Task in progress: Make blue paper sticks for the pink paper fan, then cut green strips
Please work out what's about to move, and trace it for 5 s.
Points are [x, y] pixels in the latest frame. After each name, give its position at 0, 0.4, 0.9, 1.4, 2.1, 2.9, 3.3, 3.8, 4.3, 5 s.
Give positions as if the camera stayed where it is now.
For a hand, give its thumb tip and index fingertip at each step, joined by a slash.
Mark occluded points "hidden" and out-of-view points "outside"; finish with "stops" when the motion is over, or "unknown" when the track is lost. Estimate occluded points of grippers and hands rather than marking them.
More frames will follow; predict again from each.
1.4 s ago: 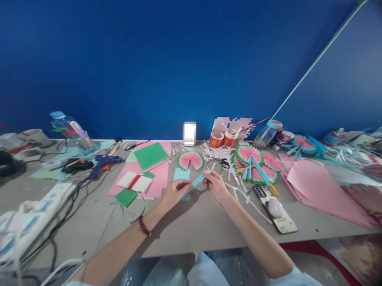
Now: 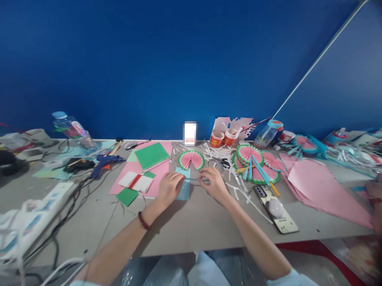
narrow folded blue paper strip: [191, 180] [192, 179] [192, 177] [193, 177] [192, 179] [191, 178] [191, 176] stops
left hand: [184, 179]/[185, 181] [184, 178]/[185, 180] [183, 178]/[185, 179] [184, 178]/[186, 179] [188, 182]/[190, 181] [184, 176]/[185, 177] [184, 174]/[183, 173] [180, 171]/[179, 171] [179, 170]/[178, 170] [182, 173]/[181, 171]
right hand: [200, 179]/[199, 180] [200, 178]/[199, 180] [202, 176]/[200, 178] [204, 174]/[202, 176] [199, 178]/[198, 179] [200, 177]/[198, 178] [199, 178]/[197, 178] [204, 173]/[203, 171] [202, 174]/[198, 172] [202, 175]/[199, 173]

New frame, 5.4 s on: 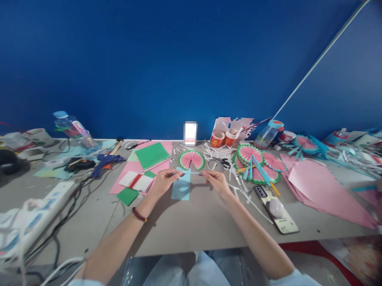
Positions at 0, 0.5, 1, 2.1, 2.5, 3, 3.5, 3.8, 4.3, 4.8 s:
narrow folded blue paper strip: [191, 173] [191, 173] [192, 180] [192, 175] [192, 175] [190, 180] stops
left hand: [180, 175]/[181, 173] [180, 176]/[181, 174] [189, 184]/[191, 180] [185, 178]/[184, 179] [183, 176]/[183, 173] [190, 184]/[193, 177] [190, 184]/[194, 177] [189, 184]/[195, 181] stops
right hand: [204, 173]/[200, 174] [204, 174]/[201, 173] [199, 180]/[195, 178] [203, 176]/[200, 174] [204, 175]/[200, 173] [196, 183]/[192, 180] [195, 184]/[194, 172] [195, 183]/[193, 179] stops

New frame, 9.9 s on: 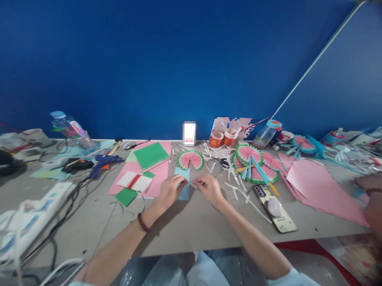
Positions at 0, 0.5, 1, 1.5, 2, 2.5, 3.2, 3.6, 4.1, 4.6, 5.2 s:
narrow folded blue paper strip: [191, 182] [191, 182] [191, 184] [191, 184] [191, 184] [191, 184] [191, 183] [190, 184] [190, 184] [190, 185] [200, 196]
right hand: [195, 182]/[193, 184] [195, 181]/[193, 183] [194, 183]/[192, 185] [195, 182]/[193, 183] [193, 185]/[190, 182] [197, 182]/[194, 184] [193, 186]/[190, 180] [196, 184]/[193, 186] [195, 185]/[193, 187] [195, 184]/[192, 188] [190, 187]/[188, 191]

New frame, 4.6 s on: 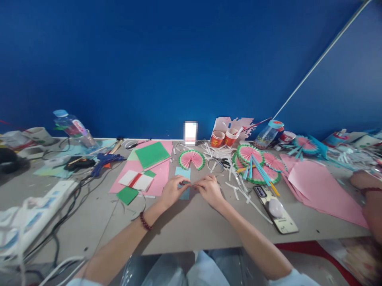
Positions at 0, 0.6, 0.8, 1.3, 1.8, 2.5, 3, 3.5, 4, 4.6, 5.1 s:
narrow folded blue paper strip: [191, 184] [201, 196] [201, 195] [201, 198] [200, 196] [193, 192] [190, 193] [185, 181] [217, 156] [194, 180] [180, 174]
left hand: [191, 184]/[191, 183] [190, 180]/[185, 187] [190, 181]/[184, 187] [191, 181]/[188, 185] [191, 182]/[187, 188] [182, 173]/[182, 180] [182, 175]/[179, 184] [174, 169]/[178, 175] [178, 172]/[178, 167] [186, 184]/[190, 184] [183, 178]/[182, 179]
right hand: [196, 184]/[193, 187] [191, 186]/[188, 191] [191, 184]/[188, 191] [190, 186]/[188, 192] [190, 185]/[188, 191] [189, 186]/[185, 192] [187, 188]/[184, 193] [191, 185]/[189, 190] [218, 166]/[217, 163] [200, 178]/[197, 176] [218, 173]/[215, 174]

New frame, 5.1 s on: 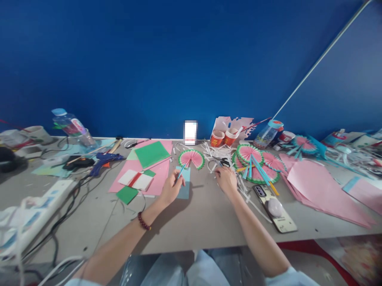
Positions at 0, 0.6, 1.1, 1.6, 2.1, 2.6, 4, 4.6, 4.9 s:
narrow folded blue paper strip: [180, 173] [182, 175] [183, 178] [180, 178] [182, 178] [179, 176] [191, 203] [196, 214] [198, 216]
white double-sided tape strip: [214, 171] [207, 164] [191, 174] [189, 176] [189, 178] [189, 176] [194, 179] stops
left hand: [183, 177]/[182, 178] [189, 180]/[188, 175] [188, 184]/[190, 173] [189, 181]/[190, 178] [189, 181]/[189, 181] [187, 179]/[186, 174] [189, 191]/[194, 192] [190, 200]/[195, 203] [192, 200]/[193, 203]
right hand: [218, 172]/[215, 173] [209, 169]/[208, 169] [194, 183]/[194, 181] [194, 182]/[194, 181] [194, 185]/[189, 187] [194, 184]/[190, 190] [198, 180]/[194, 187] [197, 180]/[192, 183] [196, 180]/[191, 183]

